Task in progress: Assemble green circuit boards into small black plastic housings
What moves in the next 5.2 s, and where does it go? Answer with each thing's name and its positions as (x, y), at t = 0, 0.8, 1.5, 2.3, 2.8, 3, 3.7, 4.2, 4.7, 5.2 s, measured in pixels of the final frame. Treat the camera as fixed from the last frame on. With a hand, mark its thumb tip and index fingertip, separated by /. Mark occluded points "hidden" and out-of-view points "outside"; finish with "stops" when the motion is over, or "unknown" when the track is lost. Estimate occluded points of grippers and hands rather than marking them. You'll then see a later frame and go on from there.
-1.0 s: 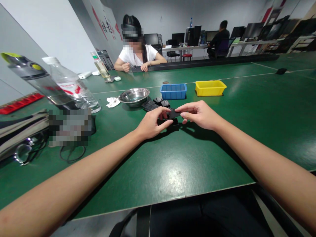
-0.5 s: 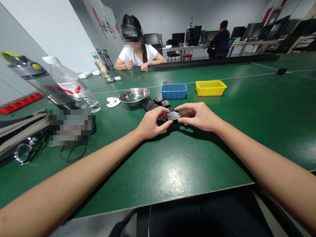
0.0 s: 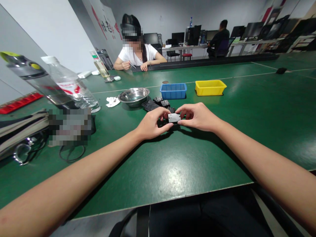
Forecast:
flat black plastic lid: (174, 118) (174, 119) (173, 119) (173, 120) (173, 120) (174, 120) (175, 120) (175, 120) (179, 118) (200, 98)
right hand: (178, 123)/(175, 116) (179, 124)/(175, 117) (178, 125)/(174, 118) (177, 126)/(174, 118) (177, 127)/(174, 118) (177, 127)/(175, 118) (179, 125)/(175, 118) (180, 124)/(176, 119) (184, 122)/(181, 116) (200, 103)/(201, 100)

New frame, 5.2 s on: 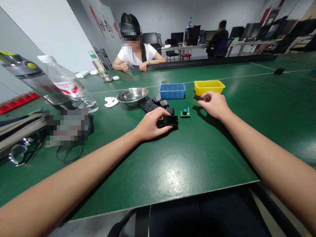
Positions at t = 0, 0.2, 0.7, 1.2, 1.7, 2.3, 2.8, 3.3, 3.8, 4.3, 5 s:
flat black plastic lid: (198, 98) (199, 104) (192, 105) (185, 107) stops
right hand: (199, 103)/(200, 100) (199, 107)/(200, 104) (194, 111)/(189, 106) (187, 119)/(187, 114) (188, 119)/(185, 113) (187, 118)/(185, 113) stops

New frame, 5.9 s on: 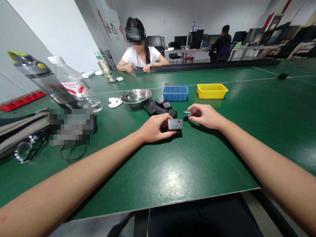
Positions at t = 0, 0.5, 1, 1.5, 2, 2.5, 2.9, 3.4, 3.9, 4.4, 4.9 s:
flat black plastic lid: hidden hidden hidden hidden (200, 110) (199, 111) (192, 106) (187, 111) (182, 117) (176, 119) (176, 118)
left hand: (175, 132)/(172, 125) (174, 131)/(171, 123) (173, 131)/(172, 123) (177, 136)/(172, 128) (177, 135)/(172, 128) (177, 133)/(170, 127) (176, 133)/(170, 127) (176, 133)/(171, 127) (177, 133)/(171, 126) (175, 125)/(174, 118) (174, 124)/(174, 117)
right hand: (189, 120)/(187, 115) (189, 119)/(187, 115) (189, 119)/(187, 115) (189, 121)/(187, 116) (200, 107)/(197, 106) (200, 115)/(200, 114) (195, 106)/(196, 108) (187, 109)/(190, 110) (183, 115)/(186, 112) (179, 118)/(179, 113) (179, 125)/(178, 116)

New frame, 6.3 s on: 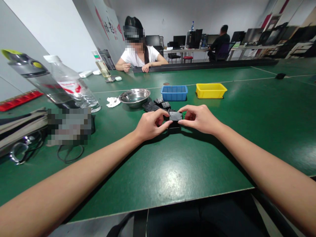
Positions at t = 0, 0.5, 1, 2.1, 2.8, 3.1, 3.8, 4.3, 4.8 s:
right hand: (178, 123)/(178, 116) (179, 122)/(177, 116) (179, 122)/(177, 116) (178, 123)/(177, 121) (179, 118)/(181, 122) (179, 117)/(181, 122) (180, 116)/(183, 123) (180, 117)/(184, 124) (180, 117)/(185, 124)

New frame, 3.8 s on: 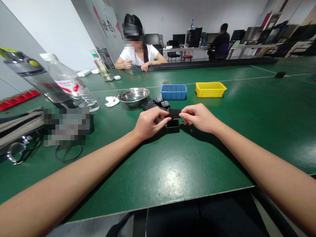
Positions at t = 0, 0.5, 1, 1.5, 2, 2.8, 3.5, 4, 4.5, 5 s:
right hand: (179, 116)/(182, 122) (179, 116)/(184, 123) (179, 116)/(185, 124) (178, 117)/(183, 124) (178, 118)/(182, 125) (177, 118)/(181, 124) (178, 116)/(178, 118) (178, 116)/(178, 117) (178, 118)/(178, 119) (176, 123)/(175, 125)

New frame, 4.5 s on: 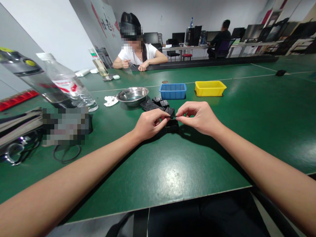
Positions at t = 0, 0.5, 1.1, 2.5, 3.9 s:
flat black plastic lid: (170, 114) (169, 117) (170, 118) (171, 119) (171, 120)
right hand: (176, 118)/(177, 119) (175, 123)/(174, 125) (174, 122)/(175, 124) (176, 121)/(178, 122) (173, 123)/(178, 122)

